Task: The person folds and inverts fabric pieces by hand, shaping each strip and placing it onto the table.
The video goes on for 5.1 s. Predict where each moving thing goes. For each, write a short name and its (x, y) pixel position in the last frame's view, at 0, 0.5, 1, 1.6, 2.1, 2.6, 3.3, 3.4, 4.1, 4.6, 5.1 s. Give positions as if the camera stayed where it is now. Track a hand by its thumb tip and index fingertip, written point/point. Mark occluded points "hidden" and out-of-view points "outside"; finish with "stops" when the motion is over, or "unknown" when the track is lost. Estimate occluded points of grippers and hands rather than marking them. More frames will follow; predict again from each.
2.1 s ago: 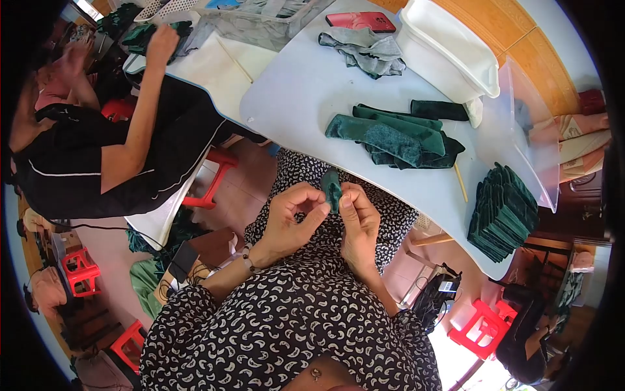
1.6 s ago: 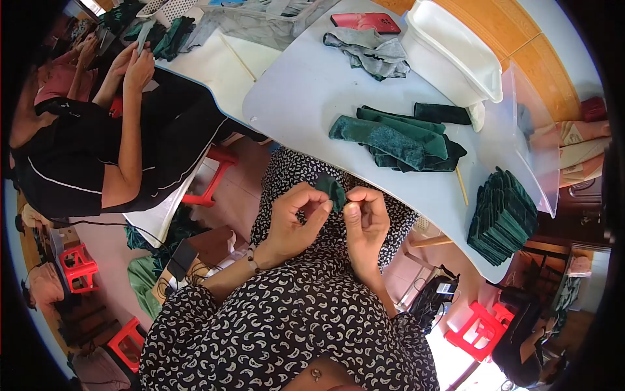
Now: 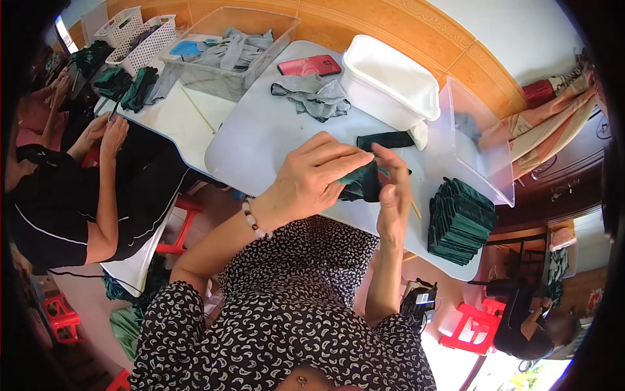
green velvet fabric strip: (359, 180) (340, 174) (346, 165) (348, 151) (364, 153) stops
gray-backed green velvet strip: (325, 96) (325, 96) (325, 96) (325, 96) (323, 91) (318, 98) (288, 195) (289, 199) (296, 208) (276, 208) (287, 210)
left hand: (334, 172)/(370, 153) (317, 169)/(323, 142) (320, 162)/(322, 139) (293, 172)/(293, 157) (292, 172)/(295, 171) (285, 175)/(290, 174) (263, 212)/(260, 197) (263, 216)/(260, 200) (283, 229)/(283, 222) (271, 217)/(270, 211) (279, 219)/(275, 215)
right hand: (391, 181)/(382, 157) (374, 162)/(373, 164) (376, 150)/(385, 143) (343, 166)/(345, 138) (330, 105)/(327, 87) (333, 107)/(331, 95) (319, 168)/(315, 163) (323, 174)/(320, 170) (310, 180)/(316, 171) (290, 219)/(297, 213) (284, 221)/(290, 223)

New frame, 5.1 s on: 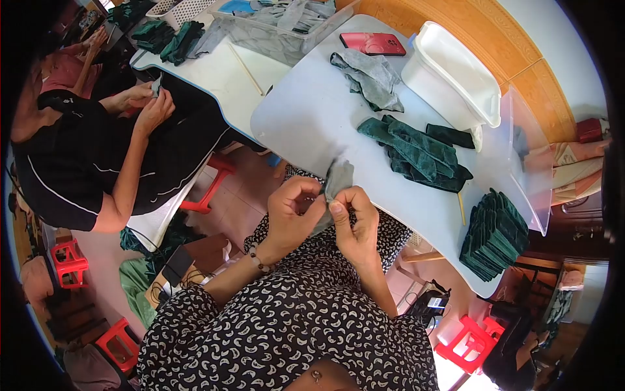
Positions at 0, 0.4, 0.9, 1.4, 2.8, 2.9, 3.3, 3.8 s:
gray-backed green velvet strip: (334, 190) (320, 181) (319, 187) (320, 187) (316, 224) (316, 226) (314, 229) (304, 222)
left hand: (326, 199)/(322, 194) (320, 195)/(319, 187) (318, 202)/(316, 191) (316, 205)/(312, 193) (315, 231)/(310, 225) (314, 229)/(306, 225) (312, 237)/(304, 231) (305, 232)/(299, 224)
right hand: (332, 202)/(337, 206) (324, 207)/(331, 206) (327, 198)/(334, 198) (327, 200)/(333, 199) (325, 220)/(329, 221) (323, 223)/(328, 222) (321, 230)/(325, 230) (311, 234)/(316, 229)

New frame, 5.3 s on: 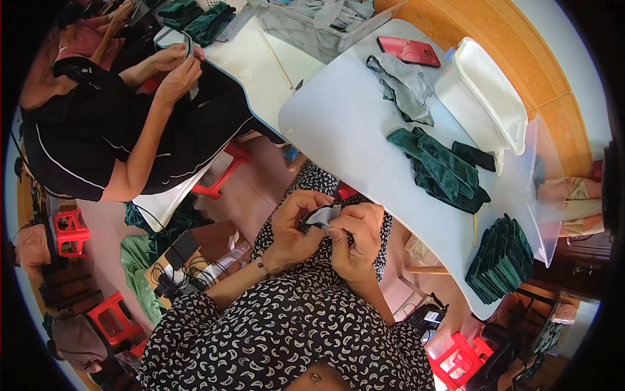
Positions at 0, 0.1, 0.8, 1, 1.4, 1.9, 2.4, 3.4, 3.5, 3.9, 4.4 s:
gray-backed green velvet strip: (320, 216) (318, 215) (319, 219) (325, 217) (329, 220) (333, 226) (339, 232) (340, 214) (338, 220) (345, 227) (347, 227)
left hand: (328, 219)/(321, 210) (323, 220)/(315, 209) (319, 223)/(311, 218) (321, 225)/(312, 220) (322, 225)/(319, 220) (323, 228)/(329, 215) (330, 229)/(337, 222) (338, 217)/(336, 206) (338, 218)/(335, 209) (336, 225)/(348, 223) (355, 238)/(357, 220)
right hand: (327, 224)/(335, 218) (324, 222)/(333, 216) (326, 228)/(337, 222) (330, 225)/(340, 223) (339, 219)/(344, 222) (337, 229)/(344, 227) (346, 229)/(353, 219) (346, 220)/(351, 218) (350, 217)/(353, 217) (354, 214)/(357, 211) (357, 217)/(361, 220)

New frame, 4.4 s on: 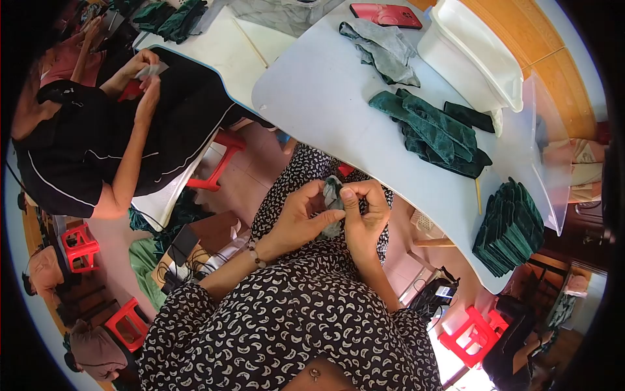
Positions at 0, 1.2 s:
gray-backed green velvet strip: (332, 201) (336, 184)
left hand: (341, 212)/(343, 192) (299, 174)/(290, 152)

